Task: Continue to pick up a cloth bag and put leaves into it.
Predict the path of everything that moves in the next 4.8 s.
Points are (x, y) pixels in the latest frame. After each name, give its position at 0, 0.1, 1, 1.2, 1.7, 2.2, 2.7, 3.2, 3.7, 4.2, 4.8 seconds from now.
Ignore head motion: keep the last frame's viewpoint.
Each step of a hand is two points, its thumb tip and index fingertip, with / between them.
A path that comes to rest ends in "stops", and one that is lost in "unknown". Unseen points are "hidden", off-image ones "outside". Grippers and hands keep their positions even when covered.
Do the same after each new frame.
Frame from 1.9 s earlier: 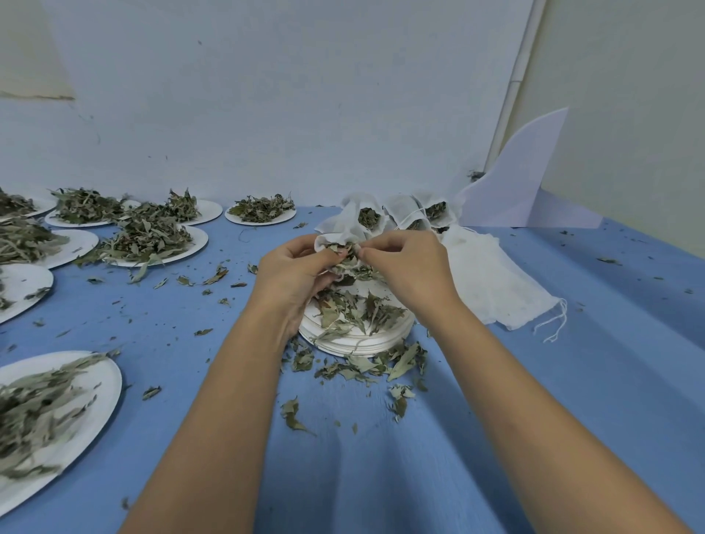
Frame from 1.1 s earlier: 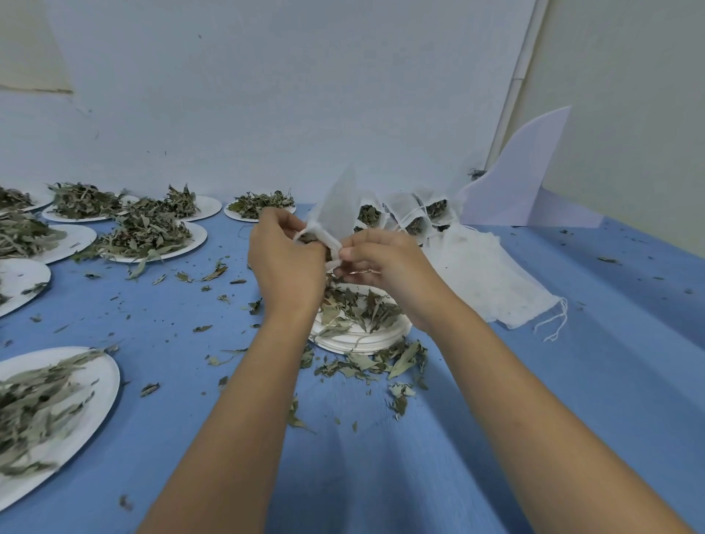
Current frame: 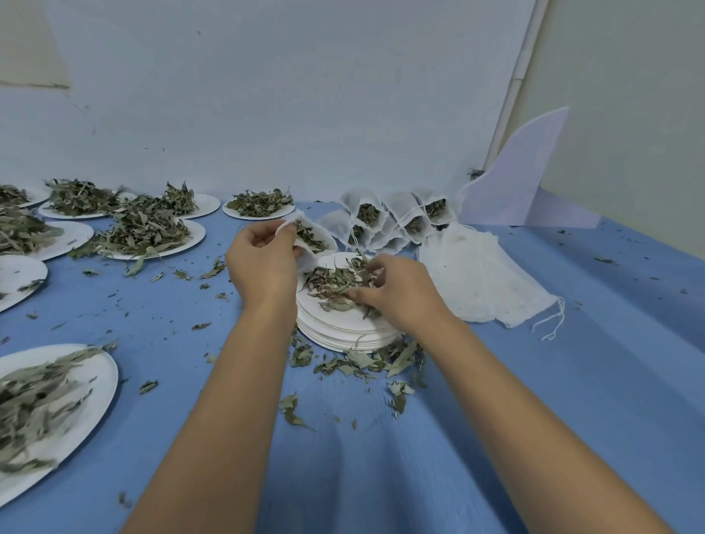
white cloth drawstring bag: (310, 237) (305, 235) (277, 212) (269, 202) (254, 199) (278, 222) (291, 226) (294, 228) (324, 236) (324, 226) (311, 230)
handful of dried leaves: (339, 284) (341, 285) (332, 276) (325, 279) (342, 275) (347, 281) (341, 275) (360, 250) (372, 272) (385, 235) (403, 218)
left hand: (287, 222)/(283, 221) (283, 221)/(279, 220) (253, 207)/(245, 207) (243, 198)/(237, 198) (225, 196)/(219, 198) (252, 218)/(245, 217) (264, 221)/(258, 221) (268, 226)/(263, 224) (303, 227)/(302, 231) (337, 233)/(337, 244) (361, 242)/(364, 249)
right hand: (348, 284)/(366, 265) (357, 254)/(376, 238) (307, 275)/(333, 232) (294, 287)/(321, 247) (341, 273)/(338, 267) (326, 288)/(325, 241) (329, 283)/(336, 273) (359, 231)/(352, 240) (373, 239)/(363, 247) (407, 188)/(392, 213) (419, 184)/(397, 221)

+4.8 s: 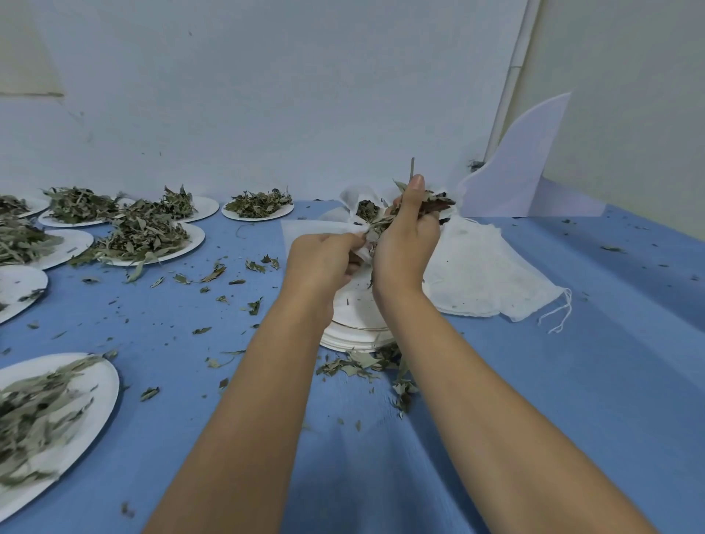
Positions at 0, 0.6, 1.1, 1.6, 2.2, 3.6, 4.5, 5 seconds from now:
white cloth drawstring bag: (308, 229) (329, 237) (315, 238) (313, 238) (296, 241) (310, 229) (324, 238) (339, 228)
handful of dried leaves: (401, 214) (378, 221) (371, 222) (362, 255) (359, 275) (353, 270) (348, 282) (373, 307)
left hand: (360, 240)/(363, 247) (347, 234)/(354, 234) (366, 230)/(374, 234) (359, 252)/(360, 246) (347, 244)/(346, 242) (351, 251)/(332, 238) (306, 260)/(302, 244) (349, 227)/(338, 240)
right hand: (417, 178)/(396, 217) (379, 191)/(375, 214) (368, 198)/(358, 217) (367, 221)/(333, 219) (353, 247)/(339, 219) (363, 240)/(348, 234) (354, 253)/(343, 235) (371, 246)/(359, 239)

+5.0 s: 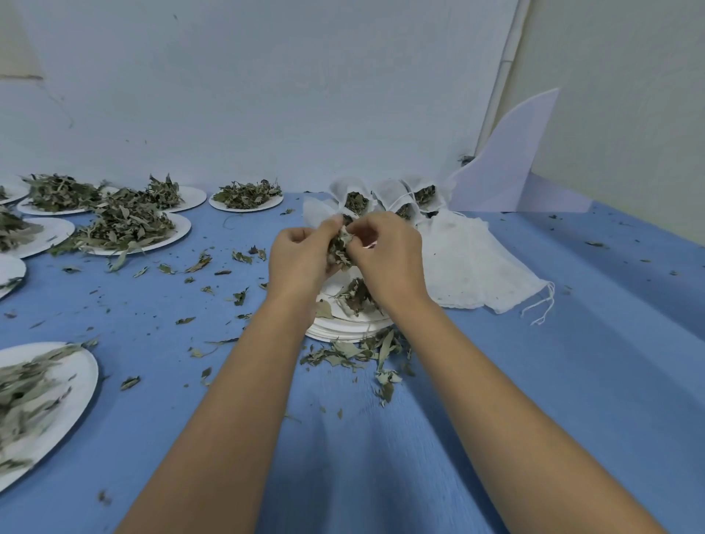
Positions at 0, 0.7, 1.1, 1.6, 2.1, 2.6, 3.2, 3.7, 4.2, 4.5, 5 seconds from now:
white cloth drawstring bag: (325, 218) (321, 226) (330, 223) (326, 240) (322, 227) (321, 231) (333, 217) (308, 225) (303, 227) (294, 220) (255, 204)
handful of dried leaves: (355, 294) (355, 294) (355, 294) (355, 294) (355, 294) (355, 294) (355, 294) (329, 294) (339, 270) (359, 282) (341, 279)
left hand: (335, 217)/(324, 231) (313, 233)/(298, 238) (341, 245)/(322, 230) (335, 248)/(313, 237) (323, 242)/(302, 238) (306, 224)/(306, 226) (322, 224)/(335, 215) (281, 217)/(278, 206) (280, 219)/(276, 208) (267, 212)/(264, 204) (229, 204)/(223, 198)
right hand: (357, 237)/(346, 230) (323, 243)/(317, 234) (352, 231)/(342, 219) (347, 248)/(329, 238) (343, 243)/(330, 233) (342, 234)/(334, 221) (336, 221)/(346, 214) (306, 313)/(317, 244) (342, 267)/(330, 270) (357, 256)/(342, 229) (363, 279)/(349, 248)

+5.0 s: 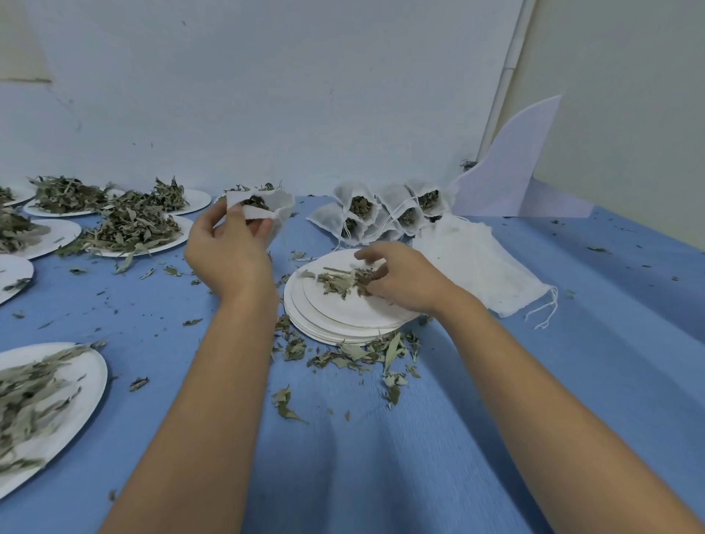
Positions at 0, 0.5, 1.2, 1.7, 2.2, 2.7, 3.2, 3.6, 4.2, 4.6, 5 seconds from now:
white cloth drawstring bag: (263, 207) (288, 201) (294, 237) (302, 243) (310, 253) (308, 253) (306, 252) (305, 252) (286, 254) (281, 254) (301, 243)
handful of dried leaves: (346, 282) (329, 287) (339, 277) (350, 275) (353, 278) (338, 281) (347, 288) (339, 288) (327, 295) (326, 286) (337, 272)
left hand: (238, 207)/(232, 201) (263, 203)/(258, 198) (256, 213)/(261, 214) (272, 216)/(277, 224) (285, 231)/(287, 239) (284, 232)/(287, 239) (279, 232)/(285, 237) (278, 234)/(283, 239) (297, 248)/(301, 252) (298, 254)/(307, 258) (285, 226)/(288, 236)
right hand: (368, 282)/(354, 252) (291, 260)/(294, 253) (325, 279)/(330, 251) (339, 270)/(336, 246) (333, 302)/(363, 262) (336, 289)/(326, 263) (354, 268)/(339, 245) (356, 295)/(342, 258) (330, 299)/(317, 262) (315, 287)/(322, 286) (339, 262)/(339, 258)

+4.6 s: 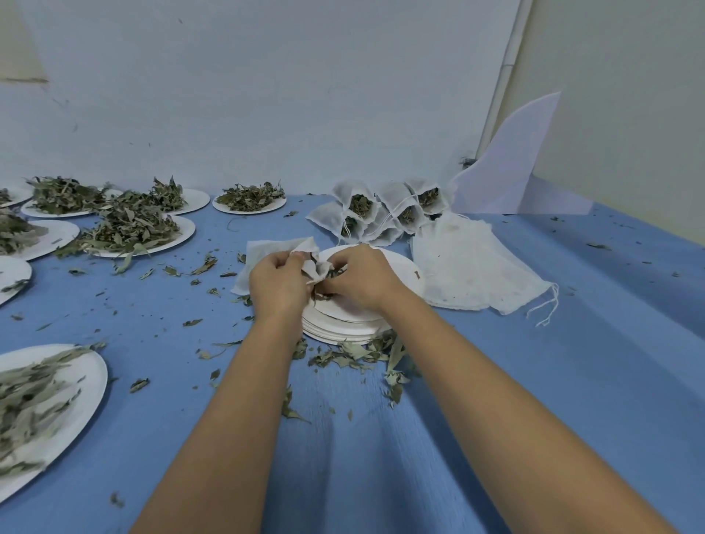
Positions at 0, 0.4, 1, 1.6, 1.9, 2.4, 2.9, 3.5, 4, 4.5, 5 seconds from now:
white cloth drawstring bag: (281, 253) (301, 242) (269, 245) (289, 233) (285, 231) (317, 226) (313, 230) (315, 233) (313, 236) stops
handful of dried leaves: (326, 285) (337, 271) (337, 245) (347, 233) (338, 233) hidden hidden hidden hidden hidden hidden
left hand: (298, 253)/(307, 257) (285, 225)/(288, 235) (320, 227)/(321, 231) (345, 238)/(338, 228) (349, 233)/(329, 225) (333, 231)/(326, 225) (283, 236)/(280, 229) (299, 227)/(285, 235) (296, 235)/(285, 245) (293, 235)/(283, 242) (290, 234)/(281, 242)
right hand: (315, 286)/(323, 285) (339, 261)/(339, 257) (338, 256)/(335, 256) (353, 249)/(342, 241) (348, 237)/(337, 236) (358, 230)/(344, 224) (333, 245)/(334, 247) (343, 289)/(369, 291) (329, 306)/(321, 293) (364, 247)/(355, 244) (350, 260)/(341, 242)

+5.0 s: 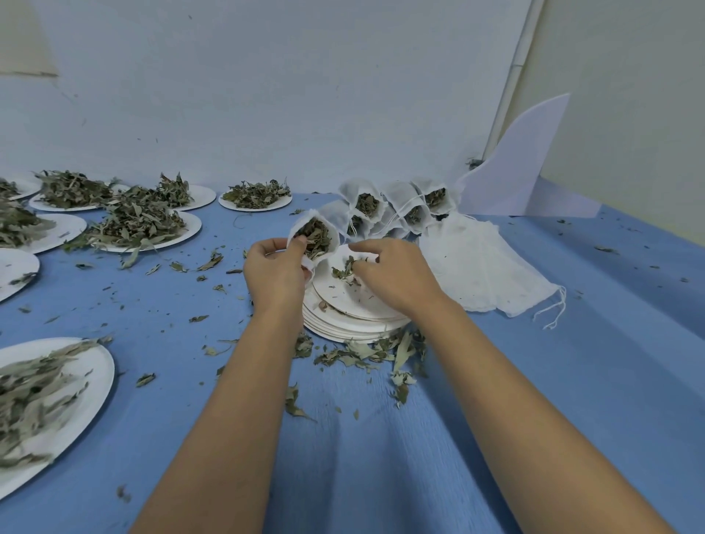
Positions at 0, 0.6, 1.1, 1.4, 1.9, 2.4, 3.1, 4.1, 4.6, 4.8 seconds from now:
white cloth drawstring bag: (317, 233) (318, 235) (328, 226) (332, 227) (344, 223) (313, 234) (345, 216) (317, 207) (305, 209) (309, 209)
left hand: (298, 231)/(289, 239) (297, 234)/(290, 241) (305, 223)/(302, 229) (311, 223)/(308, 227) (348, 231)/(348, 233) (352, 232)/(351, 232) (326, 216)/(323, 218) (298, 209)/(294, 211) (288, 209)/(285, 212) (292, 210)/(289, 214)
right hand: (357, 259)/(348, 240) (356, 277)/(348, 285) (363, 279)/(345, 280) (363, 259)/(358, 251) (361, 235)/(348, 235) (363, 234)/(354, 240) (386, 212)/(383, 189) (357, 293)/(343, 293) (327, 314)/(311, 311) (325, 312)/(316, 313)

